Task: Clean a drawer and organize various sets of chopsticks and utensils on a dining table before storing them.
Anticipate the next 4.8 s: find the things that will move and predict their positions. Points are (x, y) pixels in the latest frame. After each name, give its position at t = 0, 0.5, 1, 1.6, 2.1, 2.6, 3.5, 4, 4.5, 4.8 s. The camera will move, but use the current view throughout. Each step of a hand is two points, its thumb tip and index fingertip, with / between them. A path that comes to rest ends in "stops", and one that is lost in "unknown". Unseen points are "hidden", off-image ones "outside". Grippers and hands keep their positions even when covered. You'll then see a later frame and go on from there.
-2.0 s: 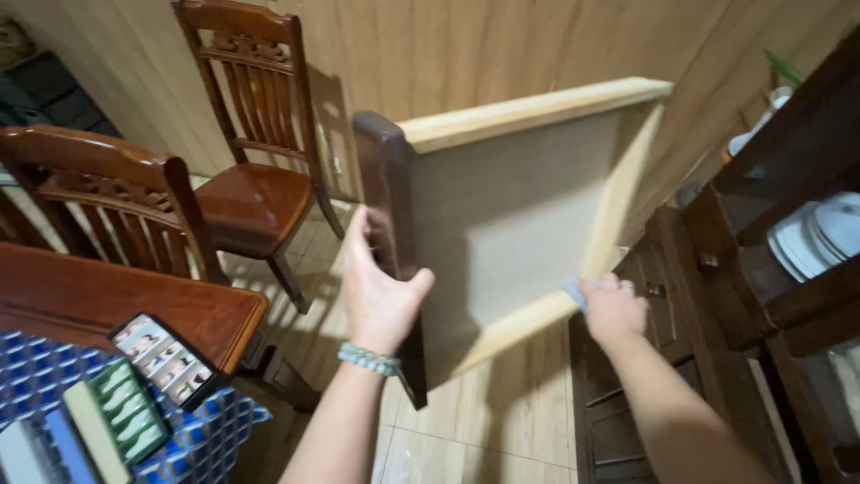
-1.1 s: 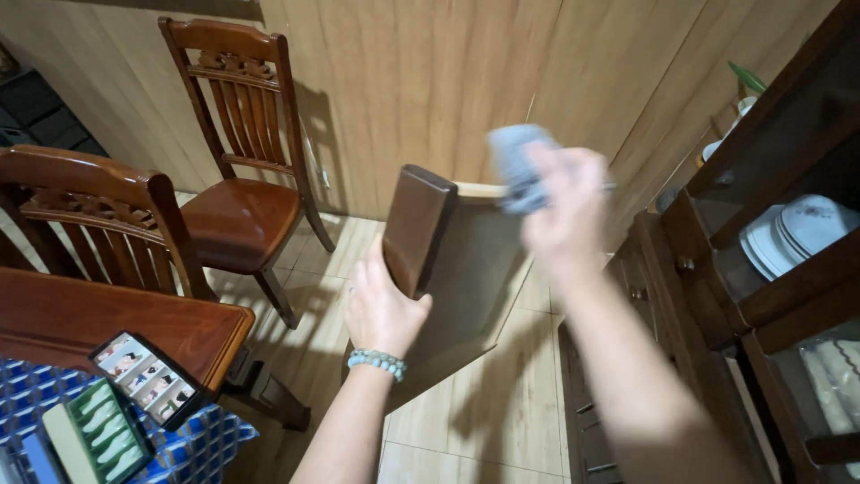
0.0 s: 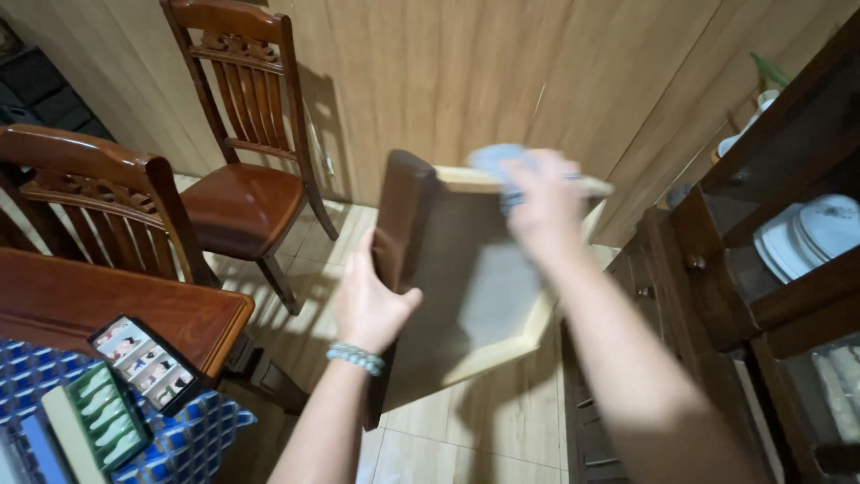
wooden drawer: (470, 280) (439, 242) (406, 229) (422, 249) (468, 244) (603, 314) (662, 414) (671, 439) (694, 458) (697, 460)
gray cleaning cloth: (504, 168) (589, 324) (535, 309) (514, 278) (639, 317) (645, 450) outside outside outside outside
left hand: (415, 292)/(368, 227) (362, 274)/(307, 239) (364, 281)/(359, 295) (385, 288)/(404, 294) (414, 290)/(423, 296) (511, 317)/(473, 297) (578, 358)/(546, 343) (589, 381)/(549, 365) (600, 390)/(568, 390) (604, 392)/(560, 375)
right hand: (528, 203)/(508, 165) (595, 308)/(588, 296) (543, 314)/(532, 275) (524, 306)/(513, 293) (649, 324)/(665, 300) (658, 407)/(647, 395) outside outside outside outside

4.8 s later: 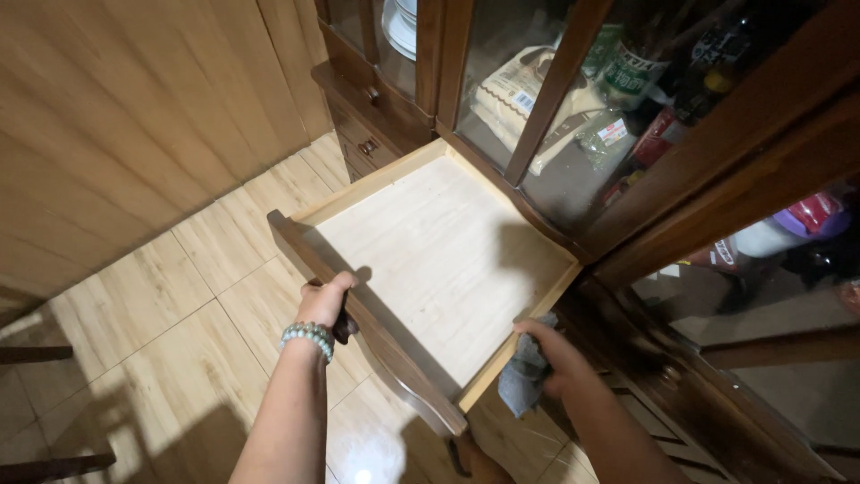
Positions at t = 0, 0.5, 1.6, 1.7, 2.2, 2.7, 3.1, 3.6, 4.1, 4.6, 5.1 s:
gray cleaning cloth: (524, 372) (528, 355) (492, 297) (448, 294) outside outside outside outside outside outside hidden
left hand: (354, 275)/(324, 290) (376, 276)/(356, 281) (358, 261)/(314, 267) (331, 268)/(288, 269) outside outside outside outside outside outside outside
right hand: (518, 324)/(505, 333) (524, 311)/(514, 315) (470, 264)/(467, 265) (429, 255)/(427, 251) outside outside outside outside outside outside outside

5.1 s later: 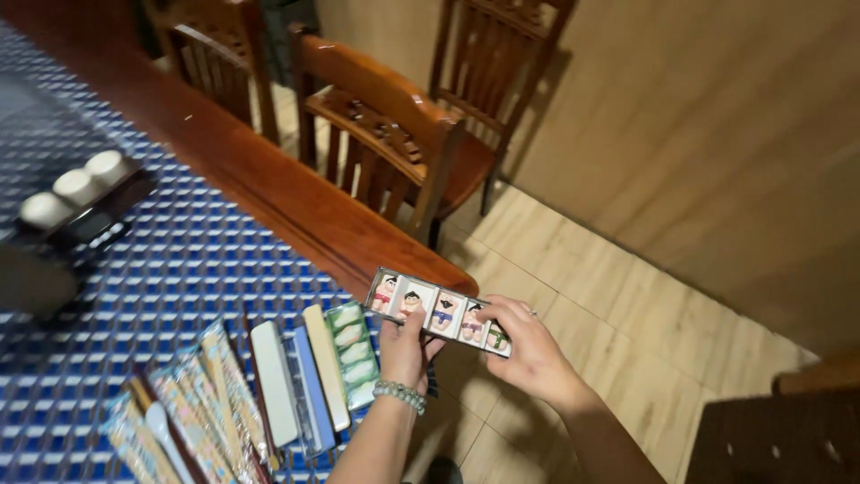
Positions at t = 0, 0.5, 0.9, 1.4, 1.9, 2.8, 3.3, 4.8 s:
black box of sumo chopstick rests: (441, 312) (483, 332) (525, 359) (657, 448) outside outside outside hidden
left hand: (419, 308)/(417, 298) (454, 315)/(462, 307) (469, 321)/(495, 323) (617, 381)/(626, 383) outside outside outside outside/(676, 432)
right hand: (492, 355)/(480, 317) (533, 394)/(532, 347) (572, 435)/(584, 380) outside outside outside outside outside

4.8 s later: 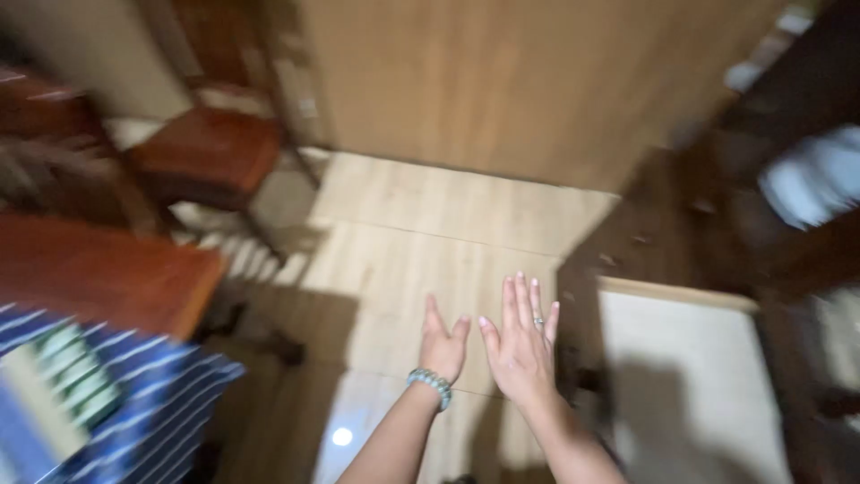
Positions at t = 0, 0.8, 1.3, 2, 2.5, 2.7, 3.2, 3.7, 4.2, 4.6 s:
green box of white chopstick rests: (77, 370) (50, 379) (85, 350) (416, 284) (701, 355) (718, 370) (740, 367) (760, 344) (762, 360) hidden
left hand: (466, 319)/(425, 296) (47, 439)/(5, 414) (52, 426)/(18, 398) (398, 327)/(397, 292) (613, 377)/(622, 347) (623, 379)/(627, 346) (627, 376)/(625, 338) (625, 370)/(624, 328) (524, 340)/(519, 300) (296, 360)/(272, 322)
right hand: (485, 320)/(514, 279) (55, 435)/(49, 381) (97, 391)/(105, 345) (422, 331)/(438, 292) (675, 395)/(704, 367) (695, 404)/(721, 379) (657, 389)/(706, 379) (689, 368)/(739, 360) (595, 309)/(633, 286) (317, 358)/(326, 310)

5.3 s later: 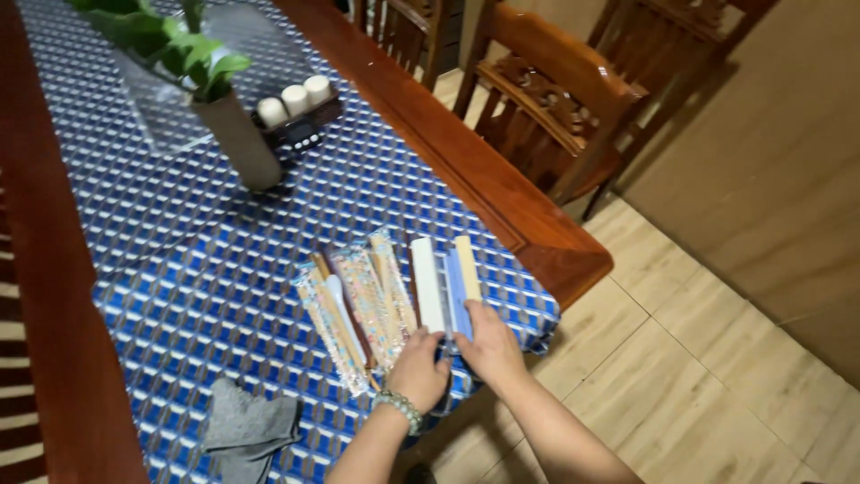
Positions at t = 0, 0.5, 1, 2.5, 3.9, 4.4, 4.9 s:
blue utensil case with clear lid: (453, 289) (469, 264) (460, 258) (401, 279) (399, 290) (400, 288) (298, 321)
white and pale blue utensil case: (427, 285) (427, 285) (424, 262) (407, 253) stops
pair of white chopsticks: hidden hidden hidden hidden (450, 276) (404, 282) (310, 315)
left hand: (446, 361)/(439, 333) (419, 321)/(414, 298) (444, 296)/(423, 263) (407, 310)/(381, 273) (385, 312)/(371, 285) (383, 312)/(369, 284) (292, 347)/(269, 328)
right hand: (459, 332)/(467, 302) (493, 280)/(494, 260) (483, 270)/(485, 252) (391, 287)/(392, 287) (444, 280)/(456, 279) (391, 268)/(409, 269) (339, 306)/(349, 299)

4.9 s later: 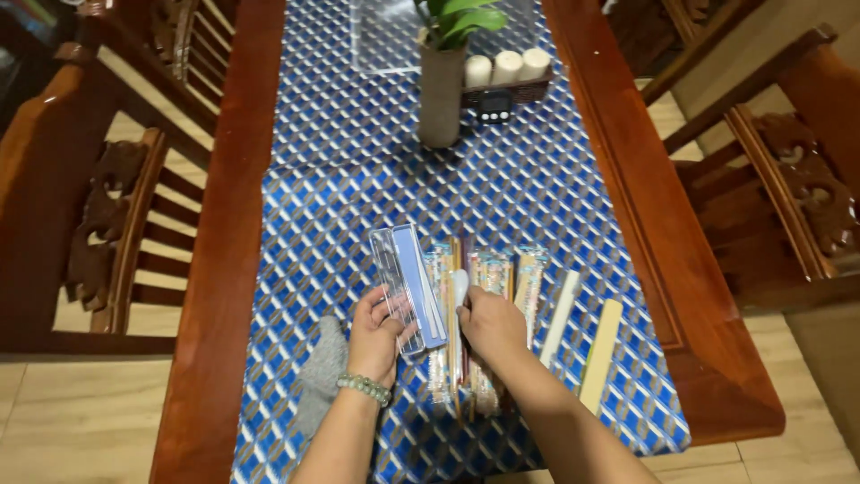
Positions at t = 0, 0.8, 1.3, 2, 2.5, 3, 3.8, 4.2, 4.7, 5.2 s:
blue utensil case with clear lid: (408, 289) (409, 290) (452, 298) (478, 302) (497, 302) (588, 328) (637, 362) (694, 399) outside outside
white and pale blue utensil case: (559, 319) (559, 319) (559, 319) (559, 319) (559, 319) (570, 319) (604, 344) (674, 382) outside outside
white plastic spoon: (460, 289) (469, 283) (464, 275) (486, 284) hidden hidden hidden hidden hidden hidden
pair of white chopsticks: (429, 298) (425, 301) (469, 329) (495, 329) hidden hidden hidden hidden hidden hidden
left hand: (400, 321)/(387, 290) (400, 324)/(389, 291) (438, 332)/(429, 297) (462, 332)/(455, 297) (504, 351)/(495, 304) (556, 355)/(551, 315) (595, 362)/(598, 323) (659, 395)/(662, 354) outside outside
right hand: (460, 307)/(470, 304) (459, 304)/(476, 301) (462, 285)/(475, 292) (499, 296)/(506, 280) (511, 304)/(507, 297) (603, 327)/(597, 320) (657, 355)/(643, 344) (716, 396)/(703, 386) outside outside

